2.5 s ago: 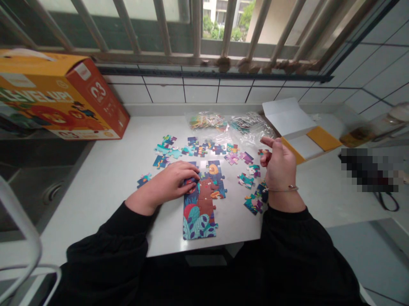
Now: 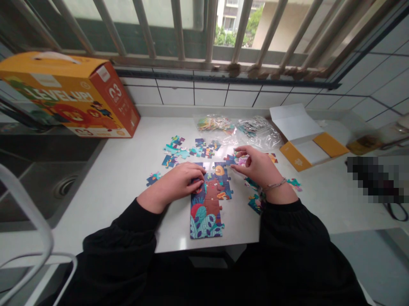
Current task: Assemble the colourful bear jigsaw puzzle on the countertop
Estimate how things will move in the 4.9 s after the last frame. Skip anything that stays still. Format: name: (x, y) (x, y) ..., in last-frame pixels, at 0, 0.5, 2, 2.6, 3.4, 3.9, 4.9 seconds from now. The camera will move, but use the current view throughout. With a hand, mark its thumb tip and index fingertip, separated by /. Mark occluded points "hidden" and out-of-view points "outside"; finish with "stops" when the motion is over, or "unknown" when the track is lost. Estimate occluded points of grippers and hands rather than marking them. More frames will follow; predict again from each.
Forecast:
dark blue puzzle piece with reddish marks: (230, 159) (282, 151) hidden hidden hidden (281, 178) (281, 178)
orange puzzle piece: (273, 158) (273, 158) (272, 160) (271, 165) (263, 161) (222, 199) (220, 200)
left hand: (203, 182)/(204, 184) (197, 170)/(197, 172) (194, 167)/(193, 170) (203, 176)/(204, 177) (214, 202)/(217, 205) (213, 193)/(215, 194) (215, 194)/(215, 195)
right hand: (233, 166)/(236, 152) (278, 155)/(292, 149) (271, 163)/(273, 159) (267, 169)/(271, 160) (262, 165)/(265, 155) (221, 199)/(227, 199) (220, 200)/(225, 199)

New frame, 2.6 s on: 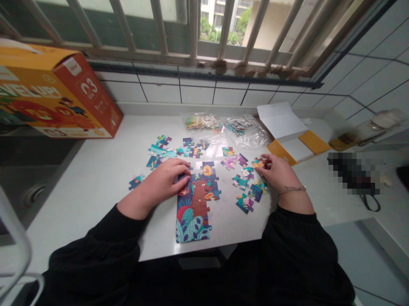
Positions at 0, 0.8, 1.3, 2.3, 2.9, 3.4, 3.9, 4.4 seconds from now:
orange puzzle piece: (259, 164) (249, 161) (207, 202) stops
left hand: (190, 178)/(191, 179) (202, 204)/(205, 207) (200, 195)/(202, 196) (202, 196)/(202, 197) (202, 196)/(203, 196) (204, 197)/(202, 196) (204, 198)/(202, 196) (208, 218)/(211, 207)
right hand: (256, 168)/(259, 158) (248, 164)/(252, 154) (209, 201)/(215, 201) (208, 201)/(213, 200) (213, 201)/(214, 203) (212, 201)/(215, 202) (226, 157)/(230, 160) (225, 155)/(229, 147)

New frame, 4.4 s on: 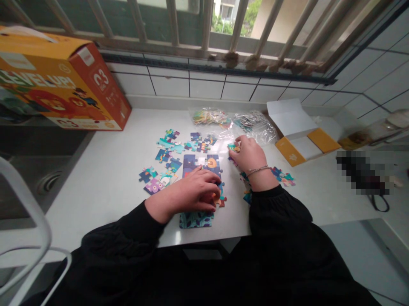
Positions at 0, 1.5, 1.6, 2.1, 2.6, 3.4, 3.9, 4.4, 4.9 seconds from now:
green puzzle piece with yellow leaves: (235, 147) (219, 222) (219, 222) (221, 217) (222, 216) stops
left hand: (215, 211)/(218, 200) (208, 187)/(212, 191) (207, 188)/(212, 191) (208, 187)/(213, 191) (208, 187)/(213, 190) (207, 183)/(211, 186) (150, 150)/(161, 148) (154, 153)/(164, 151) (132, 146)/(143, 142)
right hand: (232, 150)/(236, 143) (229, 232)/(227, 221) (230, 231)/(227, 223) (232, 226)/(215, 214) (223, 223)/(215, 216) (222, 218)/(214, 211) (222, 218)/(217, 217) stops

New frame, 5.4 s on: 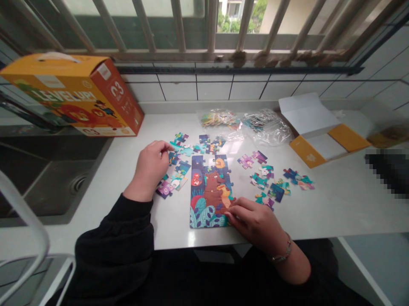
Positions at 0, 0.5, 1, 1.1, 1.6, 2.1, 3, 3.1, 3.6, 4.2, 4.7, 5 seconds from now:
teal and navy puzzle piece: (183, 167) (183, 167) (183, 167) (183, 167) (183, 167) (183, 167) (182, 168) (182, 168) (180, 168) (199, 160) (209, 162) (212, 159)
left hand: (165, 153)/(173, 152) (168, 154)/(176, 153) (172, 156)/(178, 155) (172, 156)/(178, 155) (170, 156)/(176, 154) (156, 153)/(163, 151) (184, 175)/(186, 163) (184, 175)/(186, 164) (184, 175)/(185, 163) (199, 163)/(192, 155) (208, 165)/(200, 164) (200, 160)/(199, 157)
right hand: (228, 215)/(231, 218) (229, 213)/(232, 218) (228, 217)/(235, 224) (228, 221)/(232, 225) (237, 228)/(232, 224) (239, 235)/(236, 237) (233, 151)/(237, 160) (232, 151)/(236, 160) (230, 153)/(238, 163) (221, 160)/(222, 163) (211, 171)/(209, 159) (214, 168)/(212, 156)

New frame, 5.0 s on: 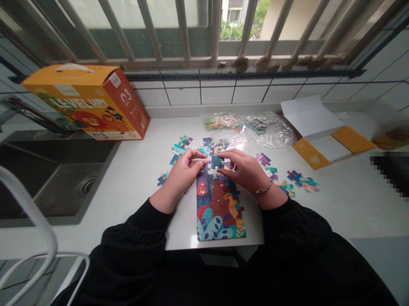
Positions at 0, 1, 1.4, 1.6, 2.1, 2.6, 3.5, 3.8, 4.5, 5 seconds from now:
teal and navy puzzle piece: (217, 161) (214, 166) (213, 166) (215, 169) (215, 165) (220, 167) (217, 164) (220, 166) (226, 153) (242, 152)
left hand: (204, 162)/(203, 159) (212, 169)/(212, 162) (210, 167)/(210, 161) (210, 168)/(213, 164) (210, 164)/(209, 159) (214, 172)/(213, 176) (213, 171)/(212, 173) (210, 169)/(210, 169) (171, 148)/(172, 145) (170, 156)/(169, 159)
right hand: (219, 170)/(217, 158) (216, 175)/(214, 163) (219, 167)/(217, 162) (221, 166)/(217, 162) (218, 166)/(222, 166) (223, 162)/(221, 159) (221, 163)/(220, 159) (223, 161)/(217, 159) (231, 154)/(231, 146) (245, 155)/(246, 146)

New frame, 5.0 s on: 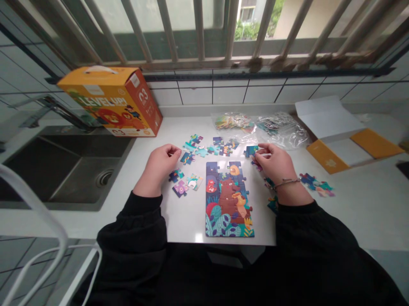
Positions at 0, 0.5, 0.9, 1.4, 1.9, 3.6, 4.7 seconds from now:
teal and navy puzzle piece: (252, 151) (250, 150) (246, 149) (241, 151) (245, 148) stops
clear bag of yellow-green puzzle pieces: (231, 121) (231, 121) (231, 121) (231, 121) (233, 117) (255, 119) (255, 119)
navy blue edge puzzle piece: (217, 140) (217, 140) (217, 140) (217, 140) (217, 140) hidden (223, 160)
left hand: (181, 152)/(180, 156) (188, 159)/(185, 163) (194, 159)/(193, 163) (196, 159)/(195, 164) (196, 159)/(196, 163) unknown
right hand: (255, 155)/(257, 146) (254, 154)/(255, 145) (253, 151)/(250, 150) (233, 150)/(237, 130) (242, 100)/(242, 97) (217, 148)/(207, 146) (226, 162)/(219, 159)

